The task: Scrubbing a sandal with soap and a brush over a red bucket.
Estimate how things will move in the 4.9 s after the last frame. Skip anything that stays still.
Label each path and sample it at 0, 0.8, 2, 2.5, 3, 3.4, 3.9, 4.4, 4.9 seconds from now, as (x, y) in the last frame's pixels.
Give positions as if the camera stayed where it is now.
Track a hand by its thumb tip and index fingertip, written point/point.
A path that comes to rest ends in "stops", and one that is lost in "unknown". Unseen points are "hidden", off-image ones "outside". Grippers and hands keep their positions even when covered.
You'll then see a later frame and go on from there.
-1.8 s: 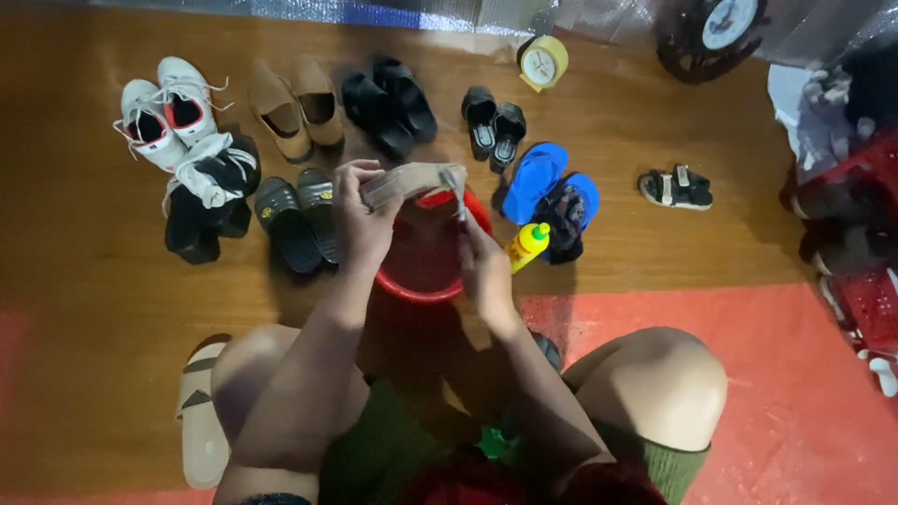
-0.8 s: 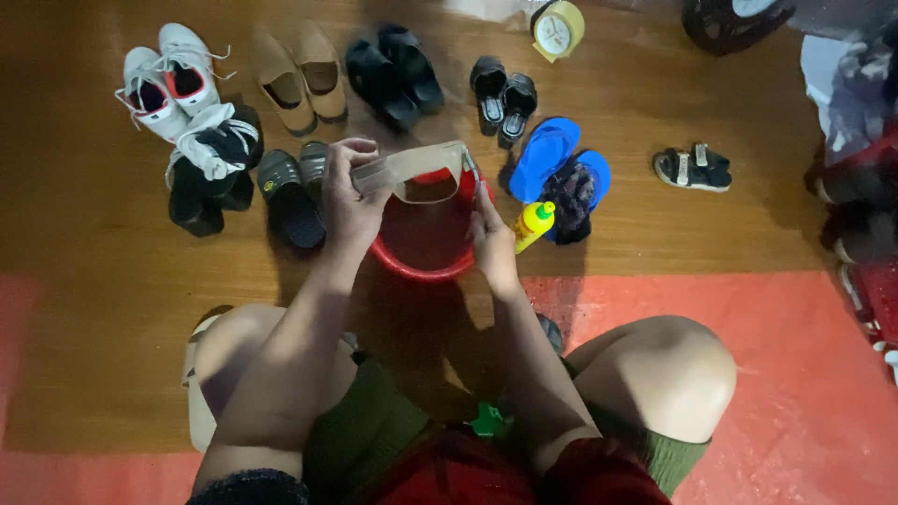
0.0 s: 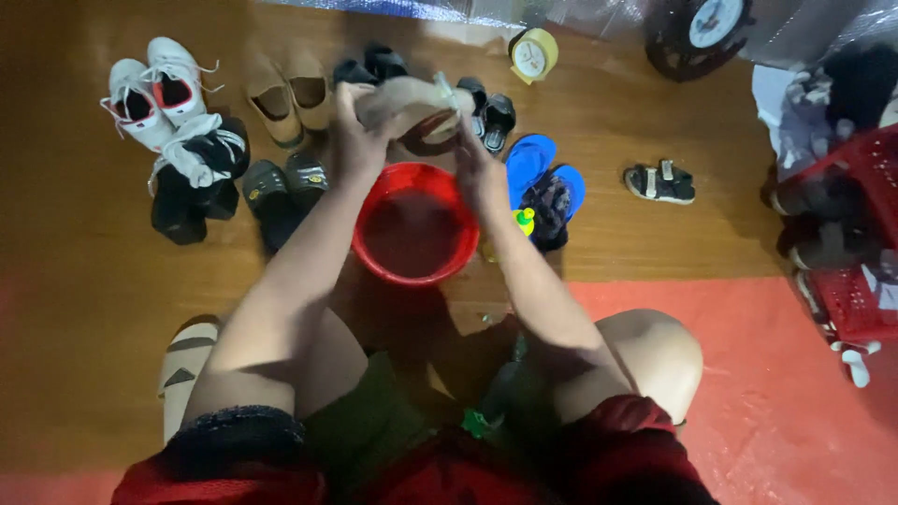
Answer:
beige slide sandal: (410, 107) (425, 119) (428, 127) (424, 129) (414, 118) (422, 124) (472, 139) (430, 141) (385, 137)
white and green toothbrush: (455, 109) (488, 134) (463, 130) (464, 142) (512, 141) (520, 138) (529, 119) (528, 119) (461, 132)
left hand: (402, 118)/(375, 95) (417, 122)/(396, 107) (419, 131)/(404, 118) (412, 127)/(394, 113) (390, 115)/(363, 106) (389, 122)/(359, 104) (451, 163)/(434, 182) (445, 163)/(448, 161) (429, 130)/(432, 141)
right hand: (463, 159)/(463, 117) (493, 160)/(488, 125) (465, 177)/(461, 145) (467, 174)/(463, 141) (507, 147)/(493, 164) (511, 138)/(513, 148) (484, 141)/(488, 148) (483, 143)/(483, 148) (477, 165)/(470, 116)

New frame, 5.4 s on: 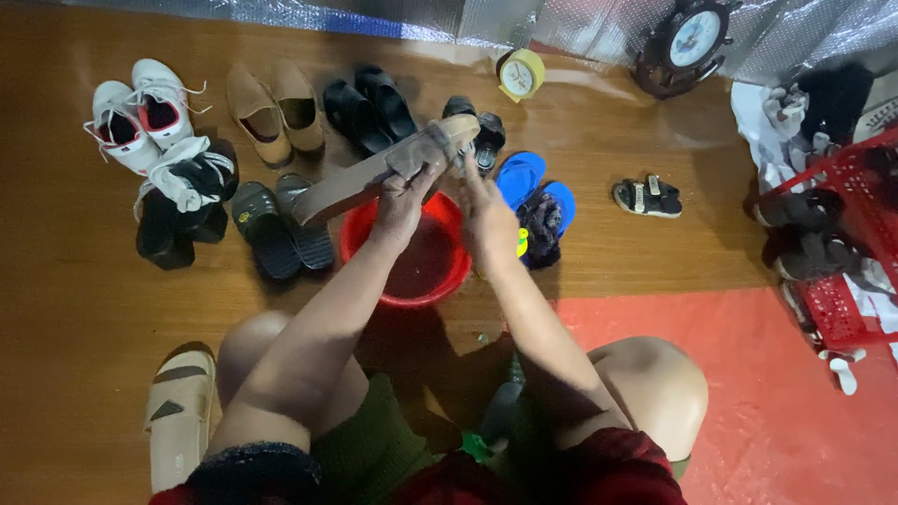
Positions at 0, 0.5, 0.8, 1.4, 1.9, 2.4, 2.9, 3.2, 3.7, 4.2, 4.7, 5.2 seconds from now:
beige slide sandal: (386, 170) (382, 167) (384, 167) (378, 167) (383, 159) (398, 163) (411, 181) (396, 160) (397, 156) (406, 170) (413, 182) (377, 187)
white and green toothbrush: (464, 160) (487, 149) (474, 161) (478, 157) (468, 162) (474, 156) (477, 158) (465, 172) (468, 170) (479, 163) (483, 158) (450, 188)
left hand: (438, 157)/(443, 171) (418, 165)/(426, 176) (424, 166)/(422, 176) (390, 153)/(395, 150) (370, 139)/(386, 135) (367, 139)/(382, 139) (389, 150)/(403, 151) (361, 137)/(375, 140) (358, 138)/(371, 140) (381, 140)/(394, 142) (396, 148)/(405, 151) (390, 144)/(394, 145)
right hand: (466, 192)/(469, 153) (483, 183)/(491, 146) (473, 189)/(478, 151) (478, 186)/(483, 150) (468, 196)/(474, 159) (476, 191)/(473, 159) (481, 187)/(480, 153) (469, 206)/(467, 178) (474, 200)/(470, 172) (480, 191)/(477, 165) (485, 186)/(482, 158) (471, 207)/(471, 180)

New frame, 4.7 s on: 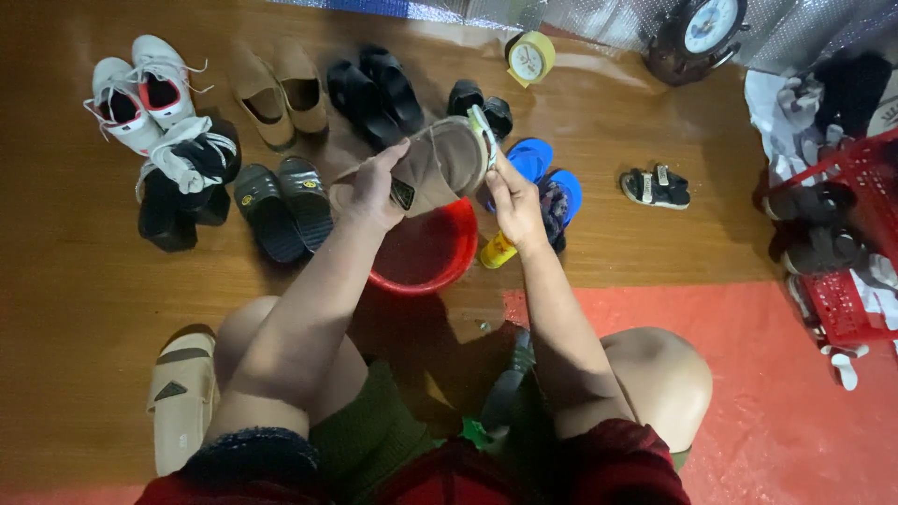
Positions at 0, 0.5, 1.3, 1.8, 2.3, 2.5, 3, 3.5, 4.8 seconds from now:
beige slide sandal: (418, 170) (381, 174) (370, 177) (362, 171) (378, 185) (391, 189) (394, 187) (370, 179) (397, 172)
white and green toothbrush: (490, 146) (455, 176) (476, 168) (469, 185) (476, 178) (484, 177) (473, 196) (482, 169) (484, 167)
left hand: (401, 134)/(410, 137) (395, 130)/(399, 131) (412, 146)/(412, 149) (404, 140)/(402, 143) (427, 167)/(424, 163) (428, 160)/(420, 163) (407, 152)/(399, 151) (413, 153)/(410, 157) (396, 133)/(402, 139)
right hand: (491, 175)/(489, 145) (476, 196)/(477, 168) (497, 188)/(492, 179) (491, 196)/(485, 186) (487, 191)/(483, 180) (492, 189)/(487, 178) (481, 207)/(473, 199) (505, 188)/(500, 183) (481, 191)/(482, 192)

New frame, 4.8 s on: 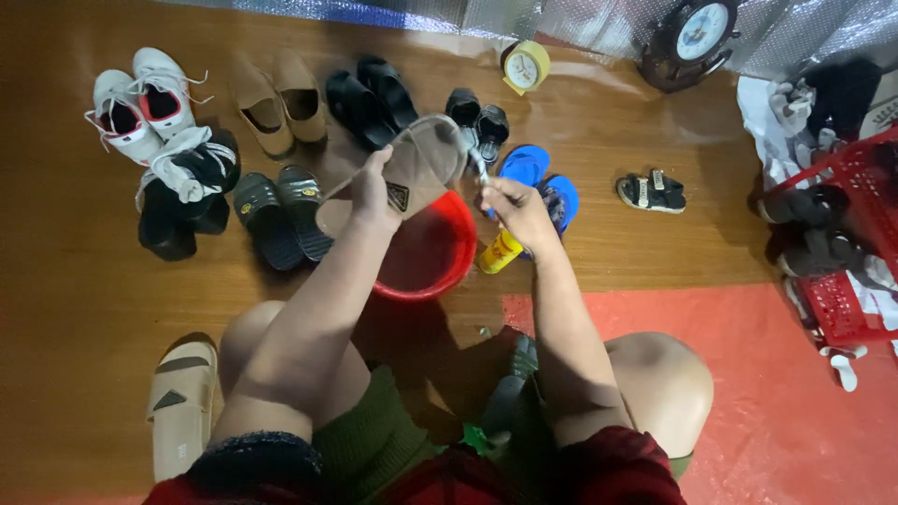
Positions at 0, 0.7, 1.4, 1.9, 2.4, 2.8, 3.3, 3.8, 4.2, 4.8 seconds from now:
beige slide sandal: (396, 177) (463, 182) (421, 164) (413, 156) (416, 156) (408, 154) (395, 146) (410, 159) (374, 141) (376, 147)
white and green toothbrush: (481, 171) (548, 137) (522, 129) (459, 159) (461, 160) (460, 164) (448, 165) (459, 165) (436, 190) (435, 206)
left hand: (394, 139)/(400, 144) (425, 162)/(410, 165) (375, 123)/(412, 141) (360, 85)/(383, 128) (363, 88)/(398, 128) (346, 122)/(390, 120) (328, 100)/(362, 119) (349, 90)/(374, 119) (309, 99)/(329, 118) (318, 96)/(337, 123)
right hand: (479, 195)/(479, 196) (513, 154)/(515, 164) (522, 184)/(515, 139) (463, 196)/(458, 172) (460, 184)/(463, 171) (465, 189)/(463, 177) (468, 203)/(455, 185) (470, 189)/(459, 173) (476, 217)/(460, 204) (472, 227)/(456, 213)

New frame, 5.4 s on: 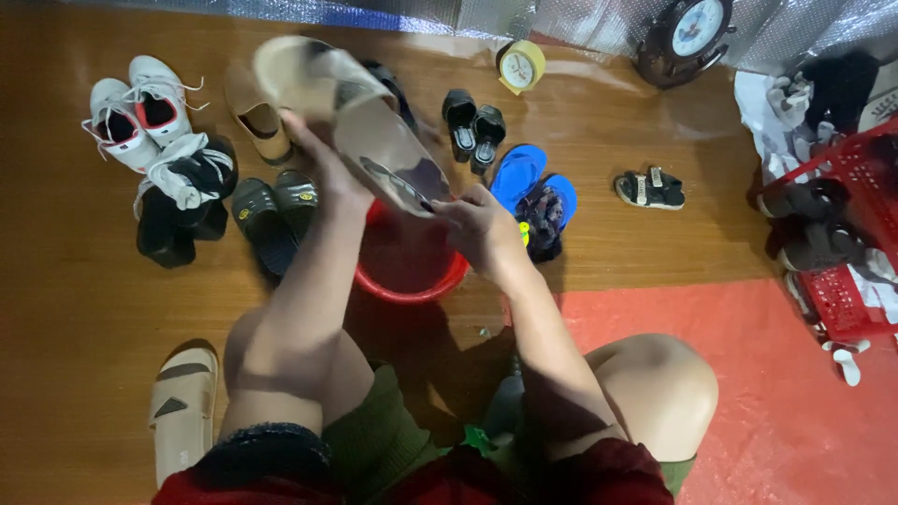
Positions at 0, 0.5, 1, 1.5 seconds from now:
beige slide sandal: (356, 126) (352, 124) (326, 112) (344, 117)
white and green toothbrush: (410, 189) (427, 157) (445, 177) (427, 159)
left hand: (278, 98)/(312, 108) (279, 91)/(326, 97) (248, 106)/(292, 82) (268, 105)/(311, 99)
right hand: (447, 209)/(449, 208) (464, 192)/(450, 175) (488, 218)/(465, 190) (466, 197)/(447, 175)

